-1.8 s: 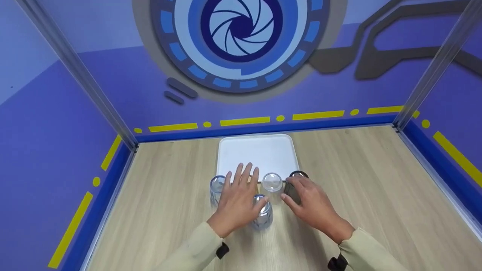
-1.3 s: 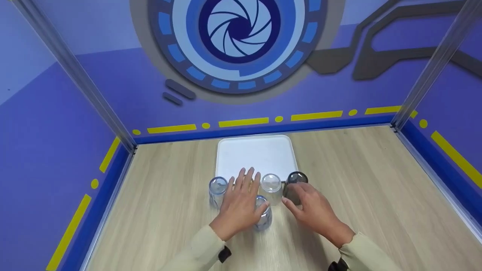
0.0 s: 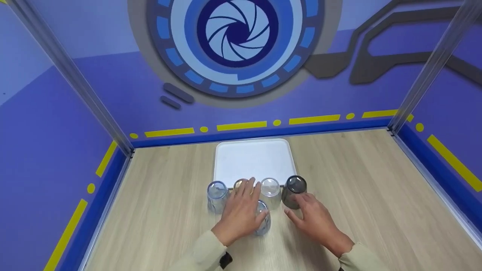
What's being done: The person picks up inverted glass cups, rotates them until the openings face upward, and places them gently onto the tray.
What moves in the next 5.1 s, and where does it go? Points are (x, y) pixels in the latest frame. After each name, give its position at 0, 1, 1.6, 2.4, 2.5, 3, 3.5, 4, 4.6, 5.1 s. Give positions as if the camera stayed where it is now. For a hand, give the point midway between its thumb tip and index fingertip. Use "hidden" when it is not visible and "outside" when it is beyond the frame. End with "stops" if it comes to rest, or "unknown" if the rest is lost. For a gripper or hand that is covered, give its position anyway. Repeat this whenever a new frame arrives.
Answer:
left hand: (267, 199) (268, 207) (268, 209) (269, 213) stops
right hand: (291, 207) (290, 213) (289, 217) (288, 220) (288, 220) (288, 220) (289, 219) (288, 220) (283, 224) (280, 227)

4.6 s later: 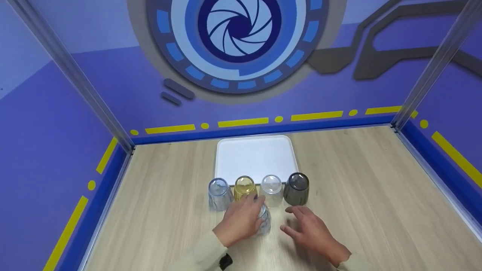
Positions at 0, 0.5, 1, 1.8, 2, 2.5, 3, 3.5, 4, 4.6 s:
clear blue glass cup: (264, 219) (264, 218) (266, 218) (268, 217) (269, 217) (272, 218) (274, 219) (276, 219) (277, 221) (278, 223)
left hand: (266, 210) (267, 210) (267, 208) (267, 207) (267, 207) (271, 206) (273, 207) (275, 207) (276, 208) (280, 211)
right hand: (286, 221) (283, 224) (281, 224) (280, 223) stops

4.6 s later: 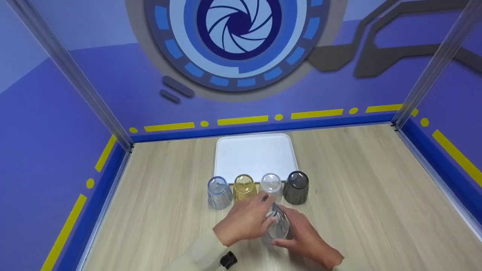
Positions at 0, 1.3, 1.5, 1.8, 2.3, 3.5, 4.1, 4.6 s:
clear blue glass cup: (277, 222) (278, 217) (279, 215) (280, 212) (280, 207) (285, 194) stops
left hand: (279, 210) (285, 203) (285, 201) (287, 199) (286, 197) (281, 197) stops
right hand: (277, 225) (277, 220) (279, 218) (279, 216) (281, 212) (291, 200) stops

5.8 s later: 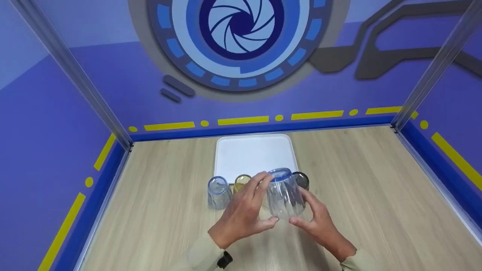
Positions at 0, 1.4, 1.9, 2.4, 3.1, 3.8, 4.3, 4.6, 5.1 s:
left hand: (280, 200) (274, 198) (272, 196) (271, 196) (270, 195) (268, 194) (267, 192) (269, 190) (277, 197)

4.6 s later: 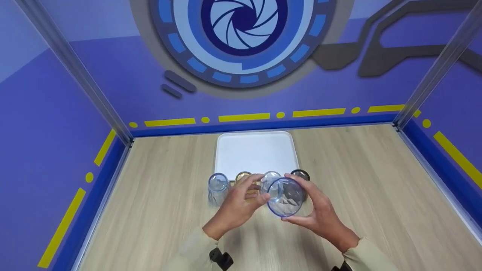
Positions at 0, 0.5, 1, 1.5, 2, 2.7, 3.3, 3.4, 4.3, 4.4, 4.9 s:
clear blue glass cup: (283, 196) (283, 196) (279, 196) (277, 199) (277, 199) (277, 200) (277, 201) (277, 200) (274, 198) (273, 197) (269, 191)
left hand: (270, 188) (278, 195) (279, 198) (280, 199) (280, 200) (283, 201) (283, 205) (282, 205) (277, 200) (276, 199) (272, 194)

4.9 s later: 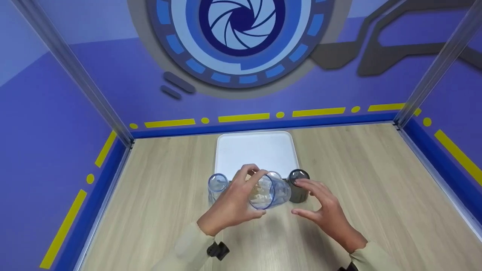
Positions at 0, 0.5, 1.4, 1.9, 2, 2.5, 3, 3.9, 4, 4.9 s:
clear blue glass cup: (268, 191) (264, 188) (258, 180) (252, 175) (251, 174) (246, 170) (242, 168) (236, 165) stops
left hand: (270, 195) (266, 191) (259, 183) (255, 178) (254, 178) (249, 173) (245, 170) (239, 167) stops

